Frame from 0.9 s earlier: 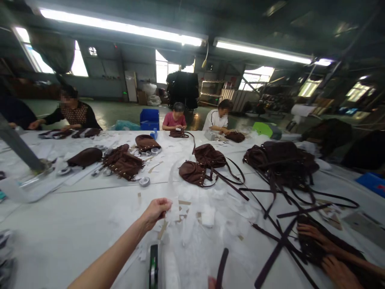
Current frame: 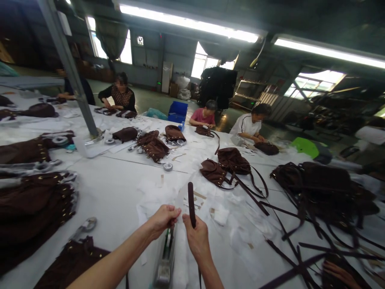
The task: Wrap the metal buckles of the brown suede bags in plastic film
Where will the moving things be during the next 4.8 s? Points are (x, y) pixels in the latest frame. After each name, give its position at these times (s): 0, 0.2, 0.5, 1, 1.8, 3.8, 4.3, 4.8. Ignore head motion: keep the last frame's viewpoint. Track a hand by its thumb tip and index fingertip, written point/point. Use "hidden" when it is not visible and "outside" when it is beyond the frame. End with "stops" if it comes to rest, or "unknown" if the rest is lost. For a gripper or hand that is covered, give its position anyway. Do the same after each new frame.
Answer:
brown suede bag strap: (192, 207) (179, 204) (162, 206) (161, 206) (161, 202) hidden hidden outside
clear plastic film sleeve: (180, 201) (166, 180) (157, 179) (160, 181) (150, 172) hidden hidden outside
left hand: (183, 208)/(176, 215) (161, 183)/(158, 193) (152, 180)/(150, 190) (156, 182)/(154, 191) (157, 184)/(155, 192) unknown
right hand: (186, 214)/(186, 223) (179, 218)/(173, 224) (166, 218)/(161, 232) (165, 217)/(162, 231) (166, 212)/(161, 223) unknown

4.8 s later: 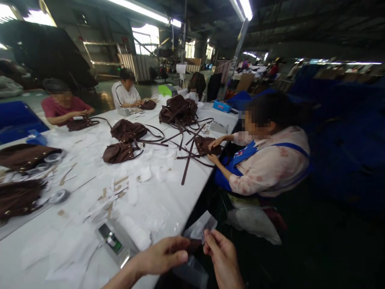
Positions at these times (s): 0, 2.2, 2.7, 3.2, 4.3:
brown suede bag strap: (194, 244) (106, 265) (75, 288) outside outside
clear plastic film sleeve: (202, 227) (120, 248) (88, 269) (77, 265) outside
left hand: (192, 260)/(189, 266) (101, 273)/(101, 285) outside outside outside

